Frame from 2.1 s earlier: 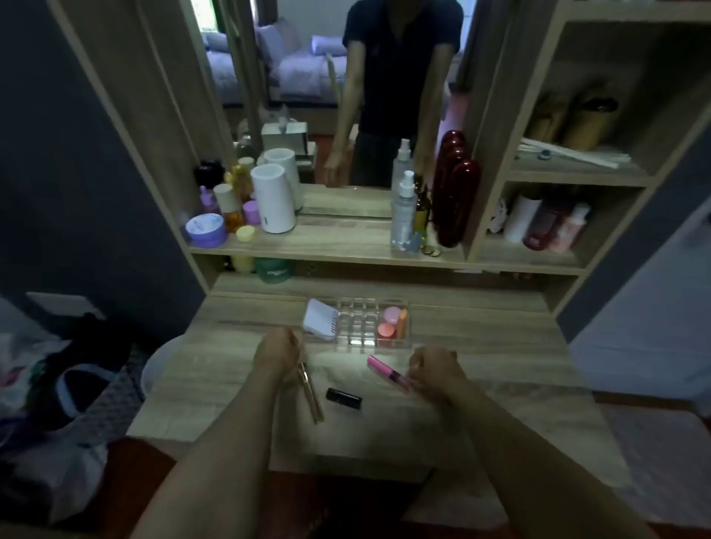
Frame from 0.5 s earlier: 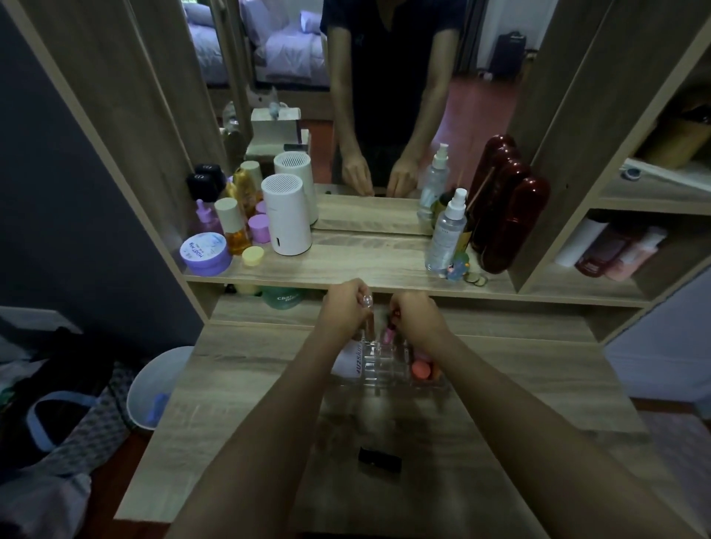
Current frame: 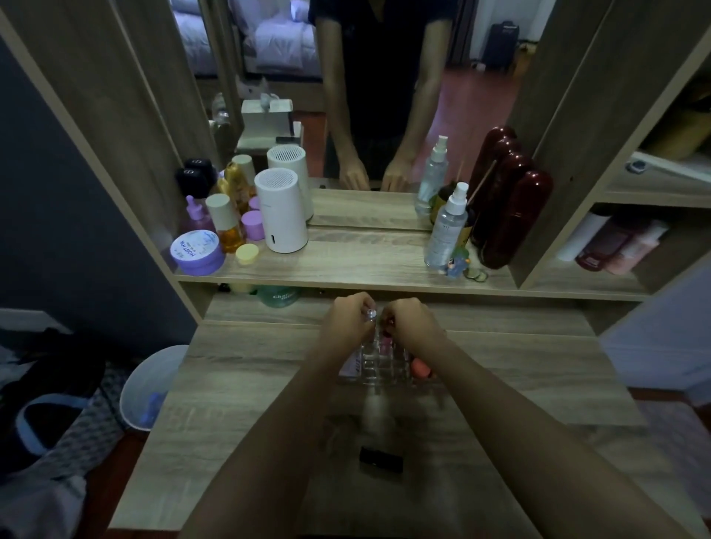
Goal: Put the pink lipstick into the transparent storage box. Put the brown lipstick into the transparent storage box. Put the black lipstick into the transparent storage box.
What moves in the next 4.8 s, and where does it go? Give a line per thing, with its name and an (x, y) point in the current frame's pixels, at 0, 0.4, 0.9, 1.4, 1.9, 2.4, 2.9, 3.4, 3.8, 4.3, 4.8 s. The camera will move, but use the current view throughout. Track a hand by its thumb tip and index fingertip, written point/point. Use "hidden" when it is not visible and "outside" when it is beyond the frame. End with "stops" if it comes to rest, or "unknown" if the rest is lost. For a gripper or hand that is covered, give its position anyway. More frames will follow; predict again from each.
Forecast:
slim brown lipstick: (508, 426) (508, 426) (508, 426) (511, 432) (487, 335) (428, 323) (405, 327) (405, 332) (406, 331) (407, 331) (411, 322)
black round-tipped lipstick: (274, 441) (274, 441) (274, 441) (274, 441) (274, 441) (274, 441) (274, 441) (280, 435) (305, 374) (334, 351) (370, 337)
left hand: (370, 321)/(373, 311) (369, 324)/(370, 311) (367, 330)/(364, 314) (353, 330)/(339, 295) (281, 331)/(272, 325) (257, 395)/(258, 412) (292, 419)/(277, 416) (284, 419)/(283, 413) (298, 364)/(298, 356) (324, 346)/(322, 336) (364, 332)/(360, 321)
right hand: (388, 329)/(385, 325) (424, 320)/(416, 301) (494, 406)/(498, 403) (500, 403)/(494, 392) (482, 312)/(487, 298) (426, 311)/(425, 295) (409, 319)/(406, 307) (408, 331)/(405, 320) (411, 328)/(411, 314) (412, 317)/(419, 306) (395, 340)/(395, 340)

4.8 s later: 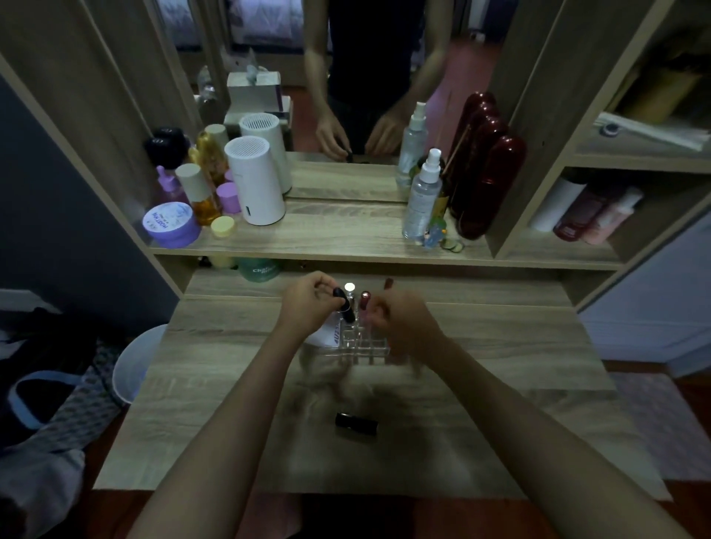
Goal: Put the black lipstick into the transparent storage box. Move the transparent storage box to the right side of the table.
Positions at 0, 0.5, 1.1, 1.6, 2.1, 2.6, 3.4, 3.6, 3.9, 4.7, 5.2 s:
black rectangular lipstick: (357, 423) (354, 420) (380, 313) (369, 312) (366, 314) (365, 315) stops
left hand: (340, 301)/(336, 291) (348, 312)/(350, 301) (345, 314)/(348, 303) (349, 321)/(349, 305) (346, 324)/(343, 301) (352, 321)/(343, 306) (345, 324)/(342, 311) (347, 320)/(341, 306) (347, 321)/(336, 305) (343, 315)/(334, 300) (280, 327)/(285, 323)
right hand: (369, 308)/(370, 309) (363, 417)/(364, 402) (388, 308)/(389, 300) (376, 308)/(368, 296) (370, 313)/(369, 302) (366, 311)/(363, 306) (383, 300)/(387, 303) (390, 290)/(406, 285) (384, 286)/(389, 282) (385, 298)/(394, 293) (446, 315)/(441, 328)

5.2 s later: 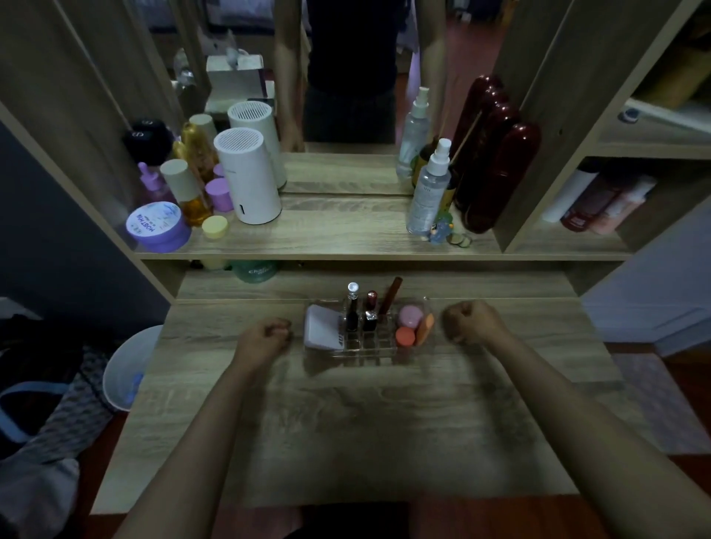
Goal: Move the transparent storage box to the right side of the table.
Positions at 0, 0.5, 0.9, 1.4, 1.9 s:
gold lipstick with silver tip: (353, 293) (353, 293) (375, 293) (459, 293) (518, 294)
pink lipstick: (371, 300) (371, 300) (393, 300) (476, 299) (534, 301)
slim brown lipstick: (390, 297) (390, 297) (409, 297) (485, 296) (538, 297)
black round-tipped lipstick: (351, 316) (351, 316) (373, 315) (451, 314) (507, 316)
black rectangular lipstick: (370, 321) (370, 321) (391, 320) (468, 320) (524, 321)
transparent storage box: (368, 330) (367, 330) (388, 330) (465, 328) (519, 330)
left hand: (281, 332)/(285, 327) (302, 344)/(309, 342) (321, 344)/(325, 339) (396, 343)/(404, 339) (450, 340)/(450, 335)
right hand: (452, 312)/(447, 325) (436, 338)/(433, 345) (455, 336)/(454, 342) (527, 339)/(527, 343) (587, 337)/(581, 342)

